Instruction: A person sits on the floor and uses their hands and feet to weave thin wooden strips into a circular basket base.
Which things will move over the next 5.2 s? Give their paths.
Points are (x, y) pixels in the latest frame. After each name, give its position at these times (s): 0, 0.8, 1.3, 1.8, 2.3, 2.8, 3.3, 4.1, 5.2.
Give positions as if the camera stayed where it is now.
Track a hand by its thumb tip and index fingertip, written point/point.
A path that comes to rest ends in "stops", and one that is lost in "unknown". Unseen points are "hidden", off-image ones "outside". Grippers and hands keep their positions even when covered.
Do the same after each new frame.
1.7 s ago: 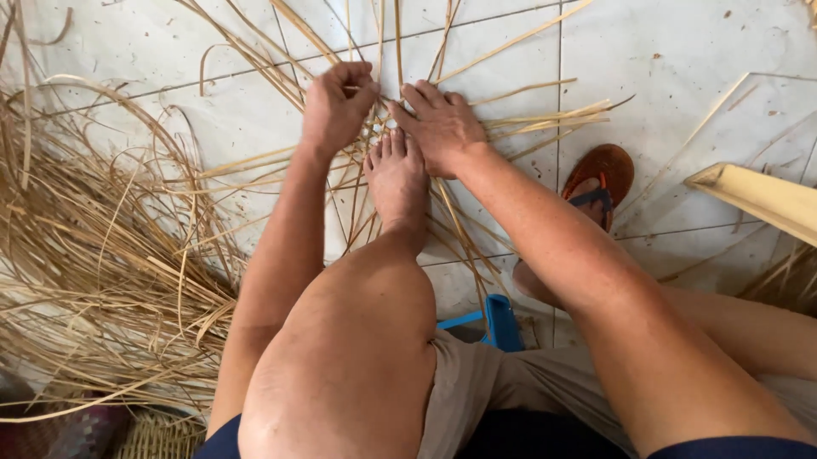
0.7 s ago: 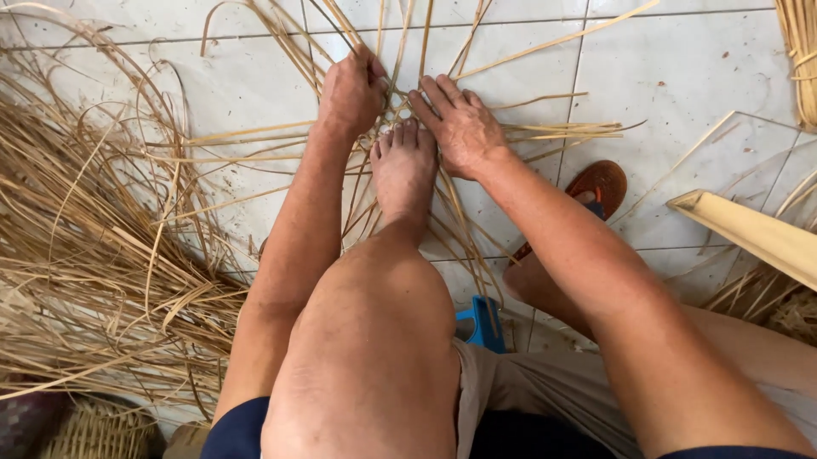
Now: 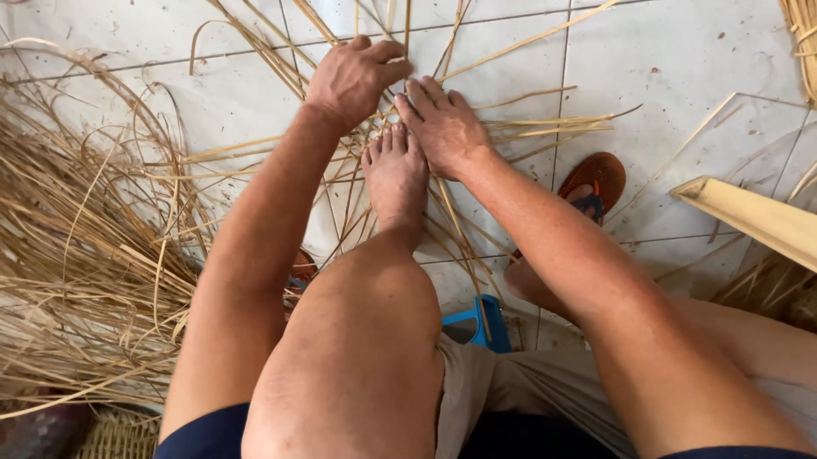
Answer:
thin dark bamboo strip: hidden (378, 34) (340, 16) (303, 8) (299, 7) (313, 30) (276, 125) (262, 74) (349, 71)
left hand: (388, 70)/(411, 66) (361, 98)/(350, 87) (362, 80)/(356, 78) (360, 77)/(364, 73) (364, 78)/(364, 68) (378, 85)/(353, 80) (321, 132)/(316, 128) (203, 66)/(193, 56) (338, 79)/(339, 64)

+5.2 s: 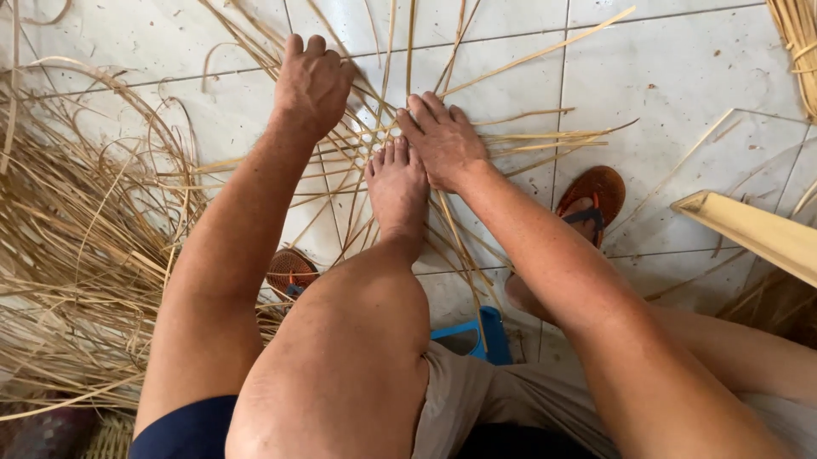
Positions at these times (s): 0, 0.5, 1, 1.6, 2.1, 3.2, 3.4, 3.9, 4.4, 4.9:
thin dark bamboo strip: (351, 87) hidden hidden hidden hidden (242, 146) stops
left hand: (341, 95)/(342, 80) (284, 96)/(229, 86) (412, 163)/(402, 134) (371, 117)/(367, 106) (364, 100)/(366, 100) (359, 123)/(368, 118) (372, 128)/(373, 116) (382, 134)/(376, 117) stops
right hand: (426, 160)/(401, 114) (424, 160)/(399, 112) (419, 157)/(394, 110) (422, 161)/(397, 113) (420, 159)/(398, 114) (435, 158)/(395, 114) (424, 156)/(395, 115) (432, 151)/(398, 114) (418, 142)/(399, 117) (417, 145)/(393, 121)

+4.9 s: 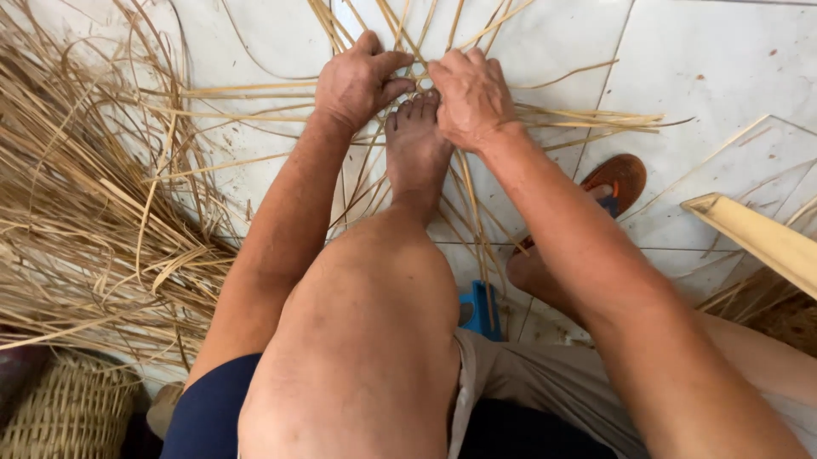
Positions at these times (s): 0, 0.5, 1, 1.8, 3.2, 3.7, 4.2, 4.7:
left hand: (417, 85)/(407, 58) (396, 74)/(409, 57) (397, 76)/(405, 65) (403, 66)/(404, 66) (386, 70)/(382, 73) (393, 70)/(382, 67) (386, 67)/(384, 65) (389, 69)/(385, 60)
right hand: (451, 99)/(428, 67) (442, 78)/(430, 61) (436, 58)/(430, 50) (415, 54)/(408, 45) (395, 67)/(376, 52) (420, 47)/(427, 45) (434, 60)/(424, 54) (449, 52)/(427, 60)

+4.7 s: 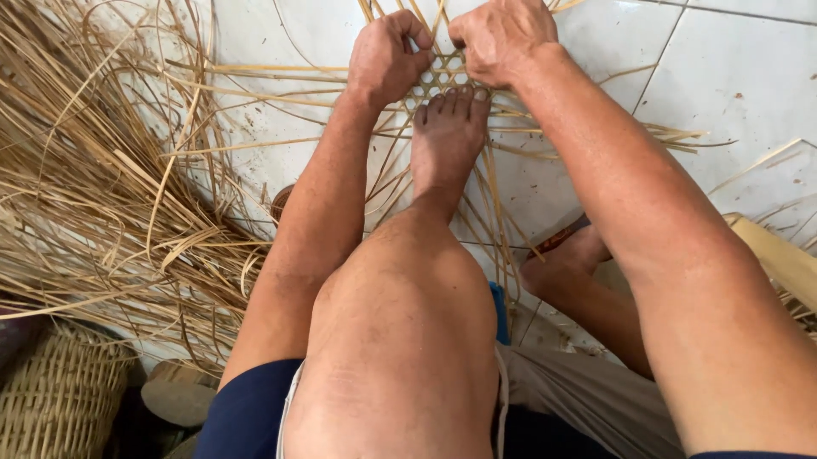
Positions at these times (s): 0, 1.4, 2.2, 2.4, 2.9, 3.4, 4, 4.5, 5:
thin dark bamboo strip: (303, 56) (400, 50) (361, 29) (349, 23) (349, 23) (350, 19) (350, 15) (357, 41) (371, 86)
left hand: (425, 57)/(423, 48) (398, 52)/(380, 50) (448, 143)/(429, 124) (402, 128)/(411, 109) (435, 67)/(419, 71) (417, 73)/(446, 34) (432, 43)/(432, 26) (438, 54)/(431, 38) (439, 53)/(432, 54)
right hand: (492, 45)/(466, 51) (474, 86)/(448, 46) (470, 106)/(448, 47) (484, 112)/(453, 43) (483, 98)/(455, 43) (488, 106)/(455, 43) (478, 98)/(457, 44) stops

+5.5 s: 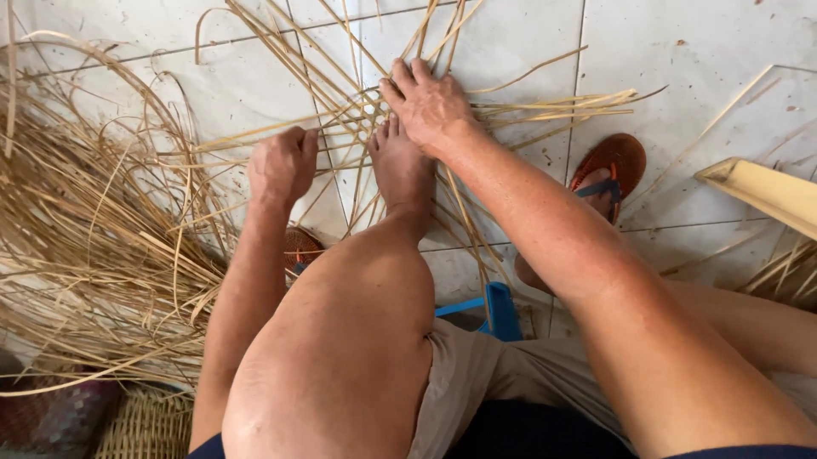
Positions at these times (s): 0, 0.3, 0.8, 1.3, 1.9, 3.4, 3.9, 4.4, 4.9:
thin dark bamboo strip: (313, 129) (271, 119) (271, 119) (271, 119) hidden hidden hidden hidden hidden
left hand: (312, 134)/(305, 162) (317, 131)/(313, 156) (360, 128)/(360, 116) (351, 111)/(360, 106) (352, 92)/(358, 95) (351, 96)/(365, 93) (347, 95)/(363, 94) (340, 93)/(349, 91) (349, 92)/(363, 90)
right hand: (422, 115)/(384, 82) (428, 115)/(381, 81) (434, 129)/(379, 84) (427, 138)/(382, 87) (416, 132)/(384, 88) (414, 95)/(386, 69) (369, 58)/(379, 54) (346, 66)/(347, 66) (371, 50)/(363, 37)

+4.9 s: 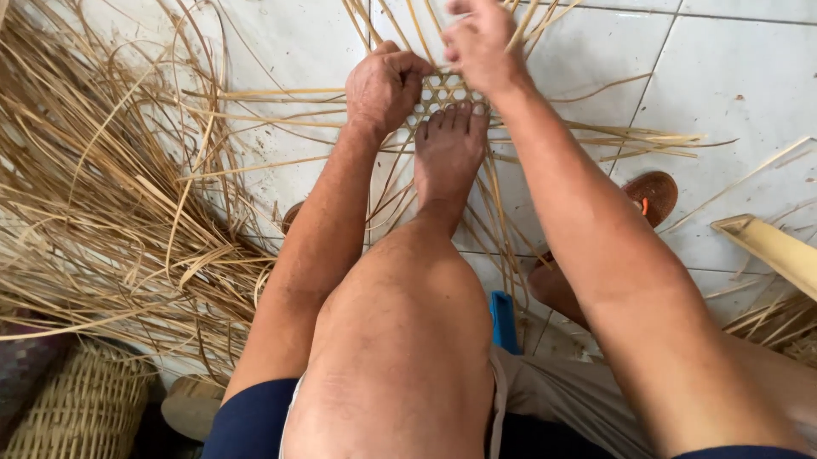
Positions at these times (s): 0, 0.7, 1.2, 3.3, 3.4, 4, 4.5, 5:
woven bamboo basket base: (449, 110) (444, 116) (442, 114) outside outside (485, 46) (469, 108) (480, 104)
left hand: (415, 69)/(430, 71) (409, 80)/(411, 69) (405, 71)/(409, 75) (475, 47)/outside (416, 94)/(379, 19) (392, 177)/(412, 139) (374, 227)/(390, 203) (494, 69)/(494, 60)
right hand: (456, 30)/(449, 14) (445, 65)/(442, 67) (465, 75)/(450, 72) unknown

